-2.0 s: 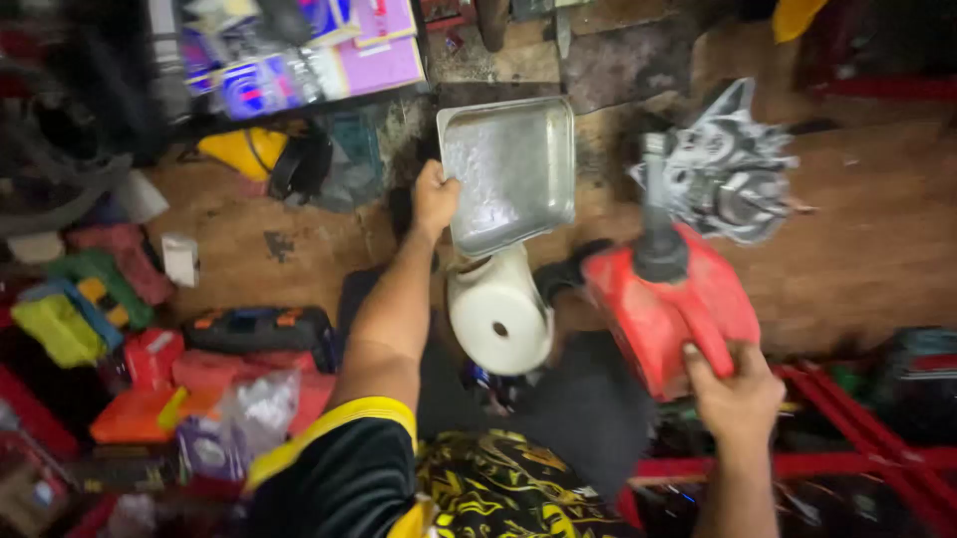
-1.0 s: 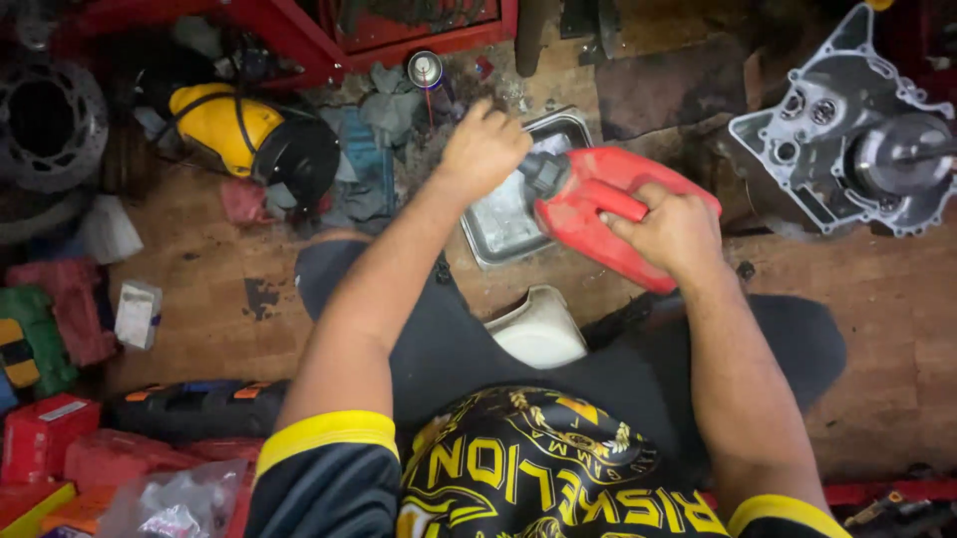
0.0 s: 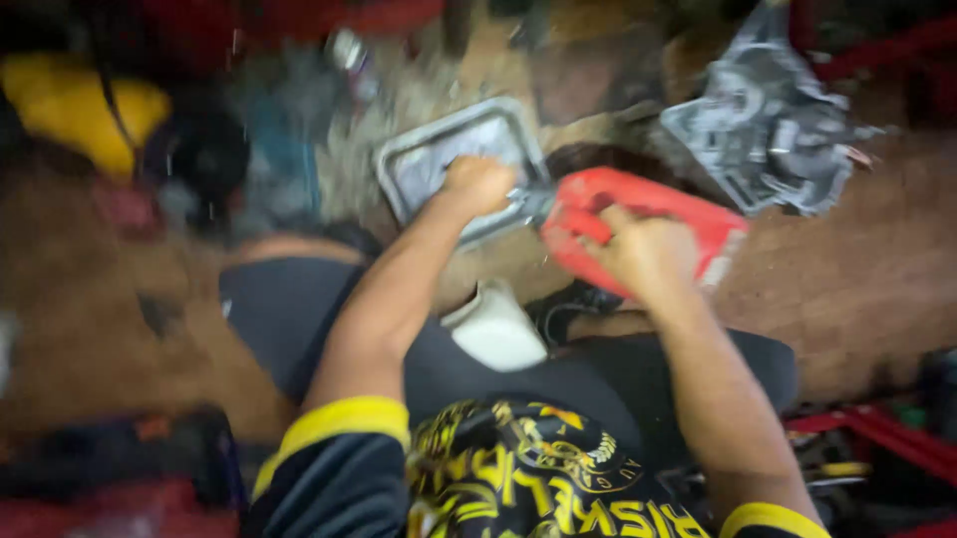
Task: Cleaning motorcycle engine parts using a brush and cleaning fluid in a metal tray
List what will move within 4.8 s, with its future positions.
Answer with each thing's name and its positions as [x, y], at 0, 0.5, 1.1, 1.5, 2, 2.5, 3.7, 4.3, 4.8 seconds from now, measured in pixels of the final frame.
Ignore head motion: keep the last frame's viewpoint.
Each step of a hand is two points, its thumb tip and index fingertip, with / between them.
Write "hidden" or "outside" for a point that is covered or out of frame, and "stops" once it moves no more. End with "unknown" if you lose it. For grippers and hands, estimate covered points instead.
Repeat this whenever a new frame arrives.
red plastic fuel can: [640, 232] [653, 206] [555, 255] [565, 254] [568, 236] [556, 239] [559, 236] [574, 263] [556, 242]
black fuel can spout: [520, 200] [526, 191] [482, 174] [523, 206] [517, 201] [505, 195] [520, 194] [483, 174] [515, 116]
left hand: [506, 196]/[499, 191] [535, 199]/[540, 200] [514, 182]/[483, 161] [497, 181]/[517, 187] [495, 181]/[515, 185] [489, 170]/[506, 175] [499, 170]/[517, 172] [465, 144]/[482, 157] [565, 139]/[554, 140]
right hand: [574, 245]/[607, 227] [591, 215]/[624, 188] [533, 205]/[559, 200] [510, 250]/[524, 184] [508, 298]/[533, 240] [490, 306]/[516, 249] [482, 296]/[513, 242] [569, 221]/[588, 204] [566, 246]/[586, 221]

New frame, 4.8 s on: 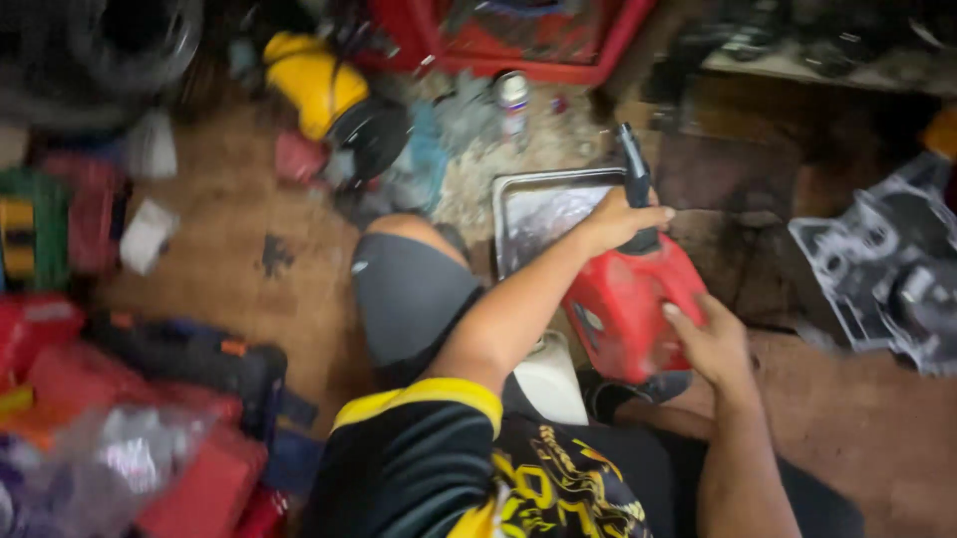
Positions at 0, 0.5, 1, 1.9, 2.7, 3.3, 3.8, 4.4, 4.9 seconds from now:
red plastic fuel can: [636, 306] [652, 311] [631, 301] [639, 290] [663, 298] [670, 285] [682, 277] [696, 254] [705, 238]
black fuel can spout: [636, 182] [652, 182] [642, 181] [606, 180] [563, 167] [562, 169] [562, 173] [555, 172] [551, 171]
left hand: [677, 216]/[665, 213] [679, 218]/[663, 201] [648, 234]/[645, 204] [633, 198]/[615, 195] [580, 166]/[565, 180] [578, 167]/[564, 185] [577, 169]/[568, 185] [567, 164]/[562, 180] [561, 161]/[560, 177]
right hand: [645, 312]/[672, 297] [638, 292]/[650, 293] [640, 285]/[651, 268] [630, 287]/[647, 268] [606, 266]/[630, 270] [598, 262]/[622, 264] [605, 277]/[615, 263] [606, 261]/[611, 264] [606, 265]/[611, 271]

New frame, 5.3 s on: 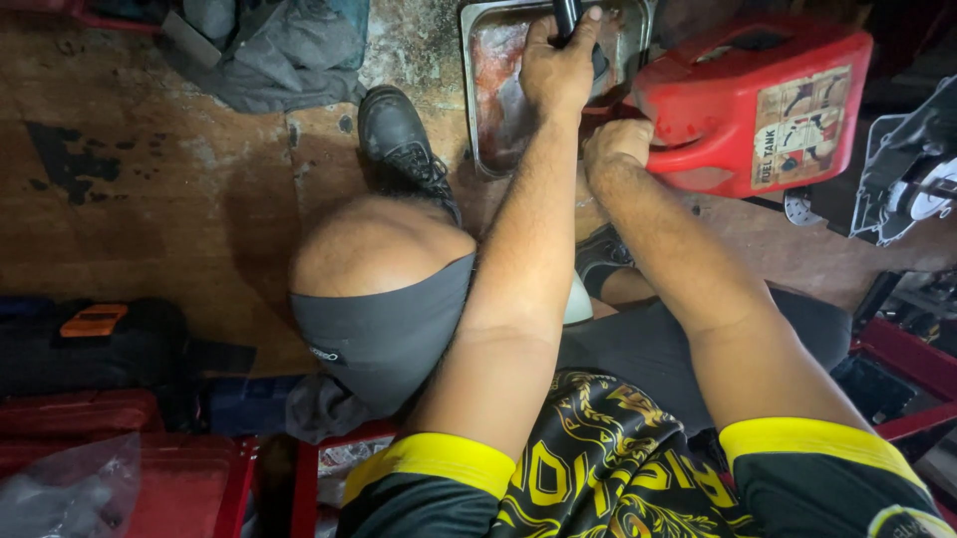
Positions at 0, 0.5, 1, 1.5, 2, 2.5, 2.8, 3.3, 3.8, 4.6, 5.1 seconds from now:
red plastic fuel can: [748, 108] [764, 96] [766, 99] [771, 103] [757, 101] [775, 111] [737, 128] [724, 117] [663, 242] [104, 196] [174, 211]
black fuel can spout: [568, 21] [568, 16] [570, 9] outside outside outside outside outside hidden outside outside
left hand: [594, 10]/[574, 28] [596, 10]/[582, 25] [602, 9]/[584, 25] [581, 9]/[564, 18] [602, 22]/[577, 31] outside outside outside [433, 232]/[36, 151] [56, 164]/outside [98, 205]/[120, 197]
right hand: [608, 150]/[609, 151] [617, 137]/[619, 139] [612, 139]/[614, 137] [622, 138]/[619, 134] [609, 145]/[601, 143] [676, 147]/[666, 131] [696, 146]/[718, 87] [728, 152]/[749, 93] [628, 279]/[682, 142] [622, 166]/[639, 103] [656, 160]/[669, 126]

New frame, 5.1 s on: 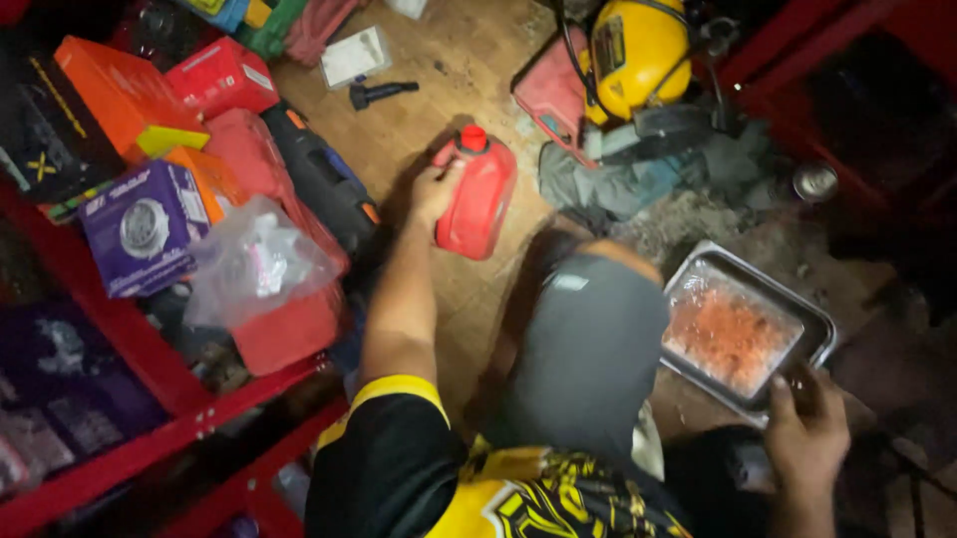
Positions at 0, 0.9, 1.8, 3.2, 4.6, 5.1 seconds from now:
red plastic fuel can: [474, 194] [475, 202] [475, 202] [455, 196] [452, 22] [426, 26]
black fuel can spout: [381, 93] [395, 86] [456, 76] [479, 99] outside outside
left hand: [459, 164]/[460, 172] [386, 123]/[376, 83] [481, 113]/[460, 81] [494, 170]/[484, 167] [467, 34]/[452, 23] [419, 353]/[416, 352]
right hand: [782, 382]/[805, 368] [715, 374]/[730, 355] [474, 149]/[471, 133] [482, 139]/[508, 112] [688, 268]/[704, 251] unknown

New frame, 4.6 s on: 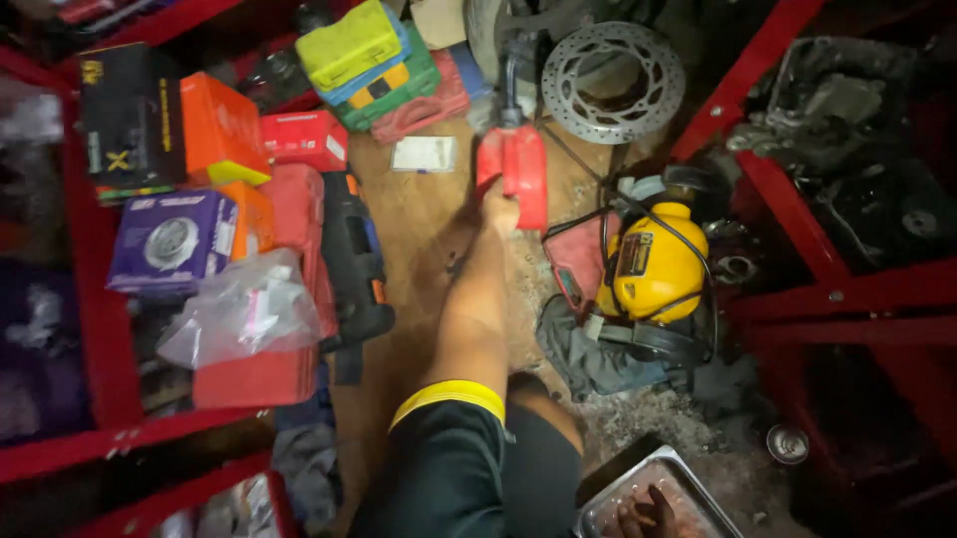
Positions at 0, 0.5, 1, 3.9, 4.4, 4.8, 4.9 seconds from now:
black fuel can spout: [511, 90] [480, 79] [480, 79] hidden hidden hidden hidden
yellow-handled paintbrush: hidden hidden hidden hidden [104, 128] outside outside
left hand: [522, 184]/[514, 170] [353, 464]/[351, 459] outside unknown

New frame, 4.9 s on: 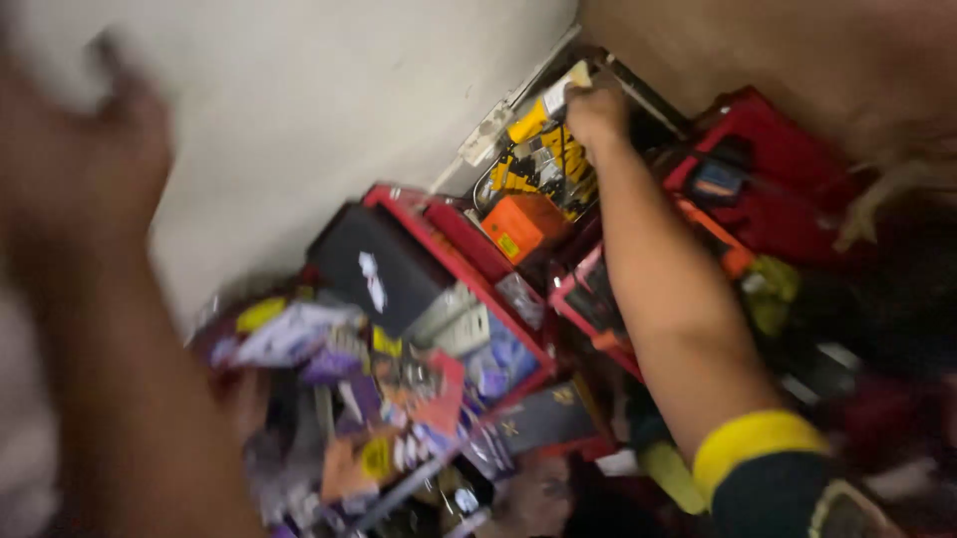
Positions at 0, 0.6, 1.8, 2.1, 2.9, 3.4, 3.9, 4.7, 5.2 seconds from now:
yellow-handled paintbrush: [547, 105] outside outside outside outside outside outside outside outside
right hand: [574, 98]/[573, 92] outside outside outside outside outside outside outside outside

